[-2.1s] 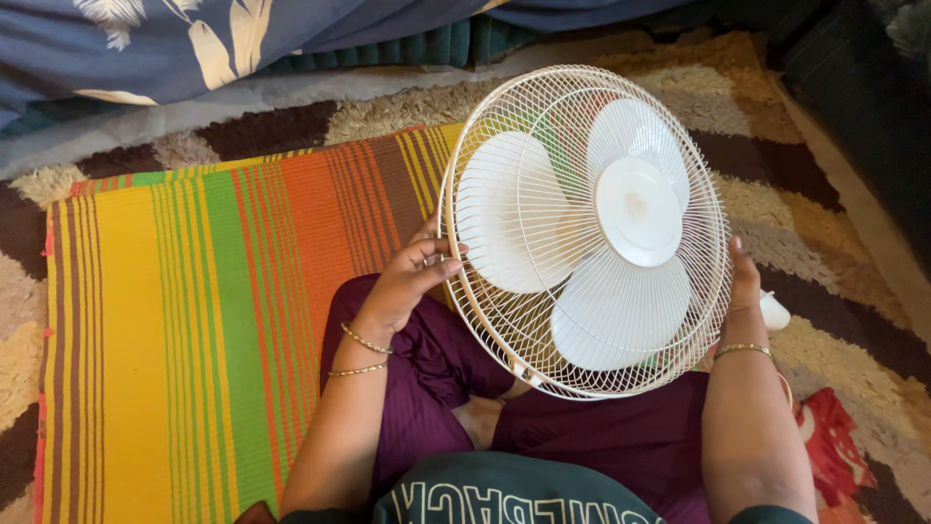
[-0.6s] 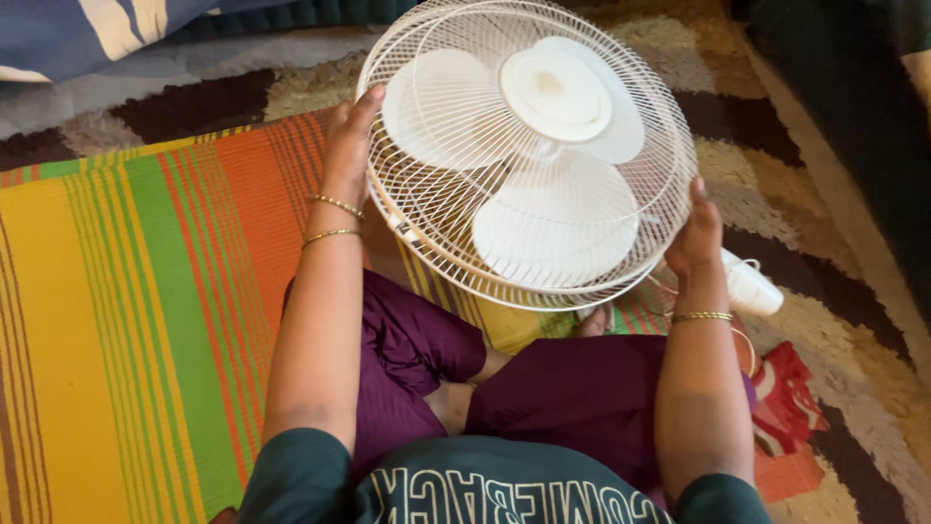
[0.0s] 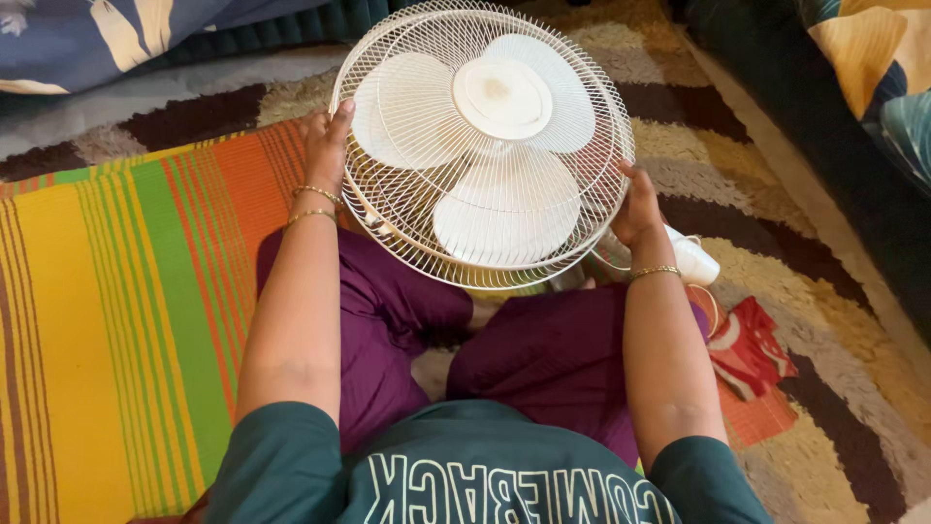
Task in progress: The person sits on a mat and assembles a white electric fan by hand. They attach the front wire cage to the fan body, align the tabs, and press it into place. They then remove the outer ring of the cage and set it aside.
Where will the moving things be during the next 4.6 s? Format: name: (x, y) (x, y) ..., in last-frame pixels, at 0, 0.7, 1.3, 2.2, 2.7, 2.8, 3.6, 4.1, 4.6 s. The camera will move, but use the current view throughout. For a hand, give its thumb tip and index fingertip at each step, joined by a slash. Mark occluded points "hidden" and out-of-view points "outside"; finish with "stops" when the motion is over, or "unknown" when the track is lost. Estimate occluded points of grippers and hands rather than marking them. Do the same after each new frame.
white electric fan body with blades: (492, 150) (482, 152) (490, 132) (483, 124) (490, 148) stops
white front wire cage: (499, 112) (489, 120) (508, 117) (499, 100) (507, 137) (507, 148) (492, 158) (492, 167) (502, 170)
white outer cage ring: (482, 144) (476, 146) (484, 130) (476, 120) (486, 139) (489, 145) (476, 157) (471, 164) (473, 164)
left hand: (351, 104)/(349, 122) (337, 130)/(338, 127) (360, 119)/(356, 119) (345, 109)/(284, 85) (373, 116)/(341, 112) (372, 118)/(346, 138) (461, 22)/(403, 26) (450, 39)/(397, 29) (427, 34)/(401, 12)
right hand: (624, 165)/(600, 162) (614, 157)/(602, 158) (621, 179)/(611, 150) (628, 157)/(631, 163) (631, 186)/(626, 185) (631, 191)/(620, 172) (618, 174)/(621, 161) (557, 14)/(575, 28) (629, 124)/(646, 126)

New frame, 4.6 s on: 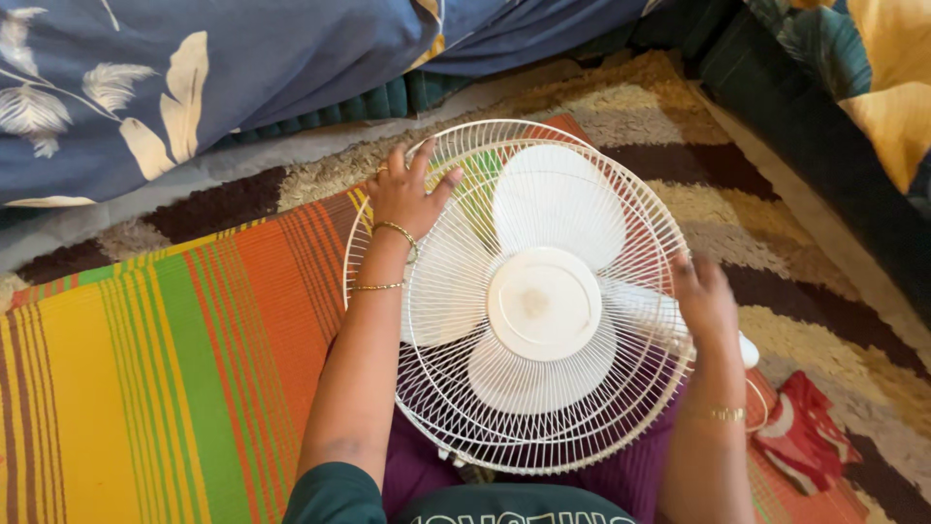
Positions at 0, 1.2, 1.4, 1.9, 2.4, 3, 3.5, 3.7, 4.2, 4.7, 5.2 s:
white electric fan body with blades: (527, 287) (515, 277) (518, 266) (514, 264) (517, 282) (520, 288) (517, 293) (519, 291) (521, 283) stops
white front wire cage: (541, 304) (520, 291) (518, 260) (515, 260) (517, 289) (524, 298) (523, 303) (526, 301) (534, 282) (531, 275) (525, 276)
white outer cage ring: (509, 297) (515, 289) (510, 269) (510, 275) (505, 292) (520, 298) (509, 301) (513, 299) (515, 288) stops
left hand: (460, 172)/(430, 141) (373, 197)/(358, 220) (374, 167)/(354, 197) (382, 162)/(350, 176) (438, 122)/(430, 142) (443, 150)/(422, 159) (350, 271)/(347, 277) (383, 304)/(357, 311) (391, 238)/(353, 246) (380, 229)/(358, 249) (377, 238)/(315, 235)
right hand: (682, 256)/(698, 251) (689, 273)/(672, 277) (679, 241)/(664, 243) (669, 241)/(667, 252) (665, 237)/(653, 243) (677, 232)/(668, 236) (672, 238)/(662, 246) (669, 236)/(658, 243) (675, 244)/(657, 258) (674, 224)/(669, 254) (665, 217)/(662, 245)

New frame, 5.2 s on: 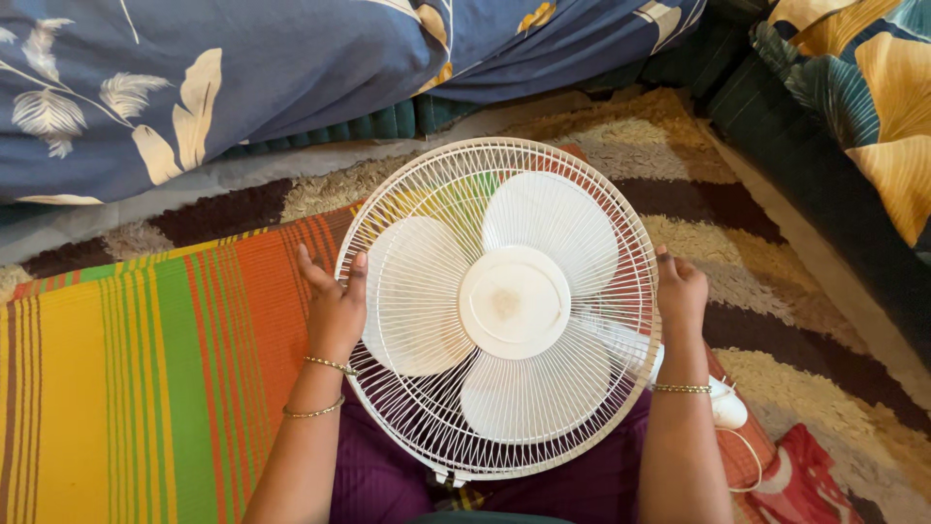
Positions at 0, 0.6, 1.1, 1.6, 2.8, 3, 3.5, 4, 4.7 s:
white electric fan body with blades: (505, 306) (507, 302) (512, 299) (509, 302) (523, 297) (522, 294) (517, 300) (520, 291) (523, 278)
white front wire cage: (512, 303) (512, 303) (513, 301) (511, 307) (534, 302) (535, 299) (523, 306) (525, 306) (538, 271)
white outer cage ring: (496, 309) (496, 305) (498, 297) (495, 295) (521, 295) (522, 292) (511, 298) (510, 291) (517, 276)
left hand: (361, 258)/(303, 249) (497, 175)/(467, 138) (501, 178)/(471, 141) (498, 185)/(466, 148) (357, 270)/(350, 263) (354, 294)/(352, 284) (345, 286)/(344, 274) (342, 268)/(347, 266) (365, 224)/(361, 224)
right hand: (661, 250)/(658, 277) (664, 250)/(656, 273) (674, 252)/(658, 268) (671, 257)/(658, 268) (681, 262)/(667, 265) (680, 258)/(671, 264) (672, 270)/(671, 266) (670, 284)/(662, 292) (676, 254)/(672, 263)

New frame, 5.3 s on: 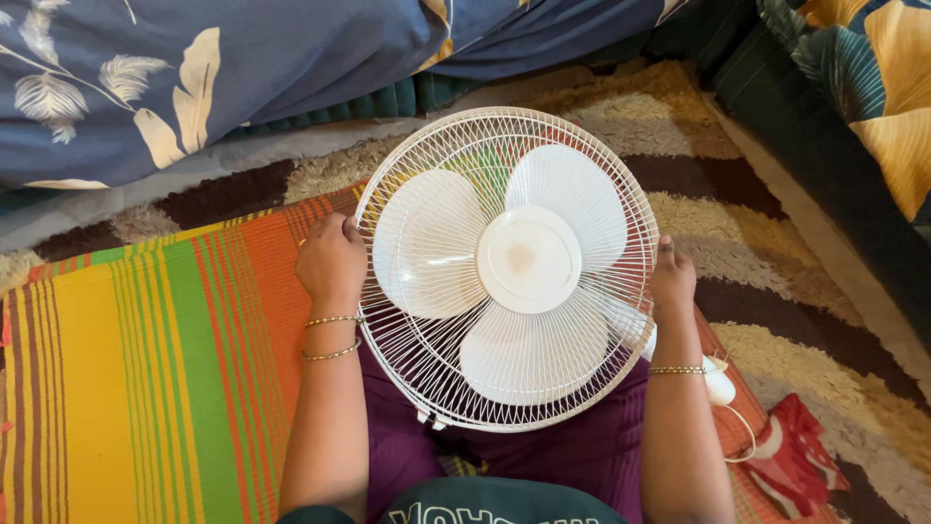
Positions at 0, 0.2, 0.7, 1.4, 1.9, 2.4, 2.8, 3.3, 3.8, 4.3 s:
white front wire cage: (525, 261) (530, 259) (527, 261) (518, 266) (516, 267) (515, 276) (501, 261) (500, 253) (509, 258) (515, 281)
left hand: (351, 220)/(345, 228) (360, 211)/(353, 203) (553, 175)/(523, 133) (537, 180)/(509, 139) (535, 181)/(506, 140) (442, 211)/(395, 185) (414, 205)/(359, 187) (386, 200)/(359, 197) (381, 206)/(357, 207) (350, 232)/(353, 233)
right hand: (668, 237)/(657, 246) (670, 238)/(655, 263) (669, 234)/(652, 246) (661, 211)/(651, 219) (662, 212)/(651, 222) (657, 214)/(646, 224) (646, 202)/(627, 211) (649, 205)/(636, 221) (658, 217)/(642, 223) (701, 224)/(684, 231)

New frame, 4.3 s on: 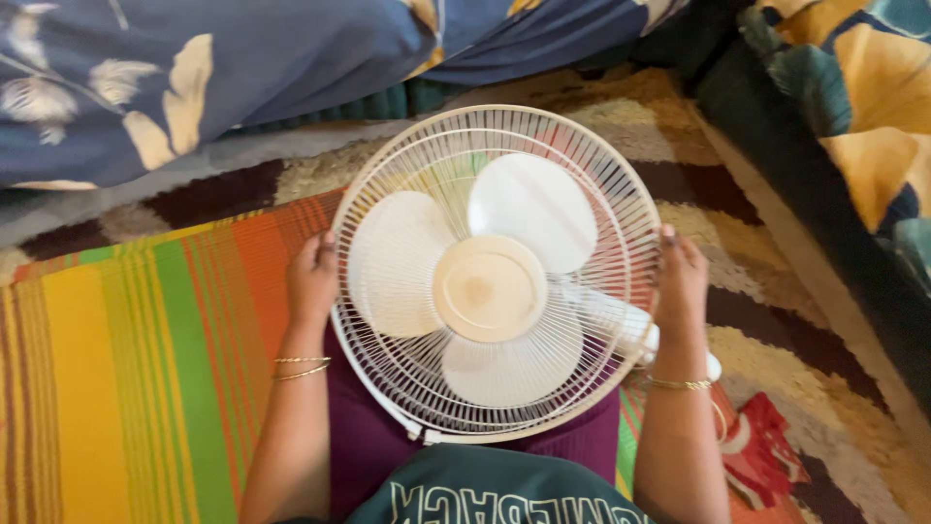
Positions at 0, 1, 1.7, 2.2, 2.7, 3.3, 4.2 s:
white electric fan body with blades: (483, 277) (469, 296) (469, 296) (469, 296) (469, 296) (469, 296) (477, 286)
white front wire cage: (490, 285) (493, 323) (487, 339) (491, 346) (491, 353) (495, 355) (482, 296)
white outer cage ring: (495, 274) (475, 283) (461, 292) (472, 309) (471, 318) (473, 315) (466, 281)
left hand: (329, 237)/(332, 238) (286, 247)/(313, 250) (293, 230)/(311, 246) (337, 227)/(335, 256) (325, 243)/(340, 266) (318, 243)/(323, 274) (308, 241)/(330, 240)
right hand: (668, 232)/(654, 238) (658, 273)/(633, 264) (587, 149)/(592, 164) (614, 179)/(614, 194) (610, 190)/(610, 202) (674, 235)/(655, 245) (635, 251)/(625, 262)

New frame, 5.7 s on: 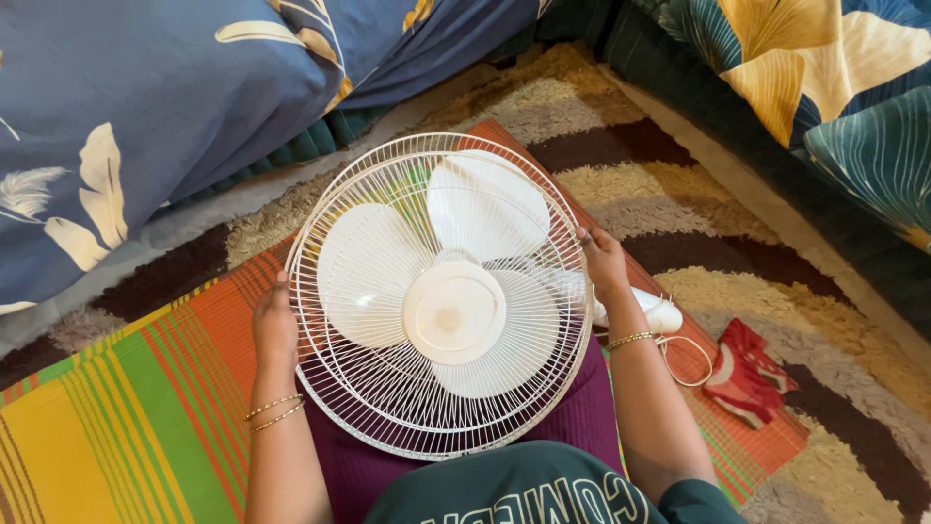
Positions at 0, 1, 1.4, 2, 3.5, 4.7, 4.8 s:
white electric fan body with blades: (454, 277) (459, 271) (455, 274) (453, 275) (459, 272) (469, 264) (469, 268)
white front wire cage: (452, 310) (468, 282) (465, 298) (457, 308) (463, 321) (479, 258) (478, 262)
white outer cage ring: (439, 295) (455, 286) (453, 290) (392, 286) (181, 351) stops
left hand: (279, 274)/(297, 282) (302, 229)/(296, 241) (300, 263)/(296, 262) (170, 320)/(198, 331) (307, 361)/(285, 325) (331, 261)/(315, 244) (329, 265)/(313, 249)
right hand: (579, 230)/(571, 237) (588, 211)/(585, 216) (592, 213)/(587, 225) (602, 251)/(590, 242) (584, 291)/(593, 255) (607, 250)/(598, 228) (603, 252)/(597, 228)

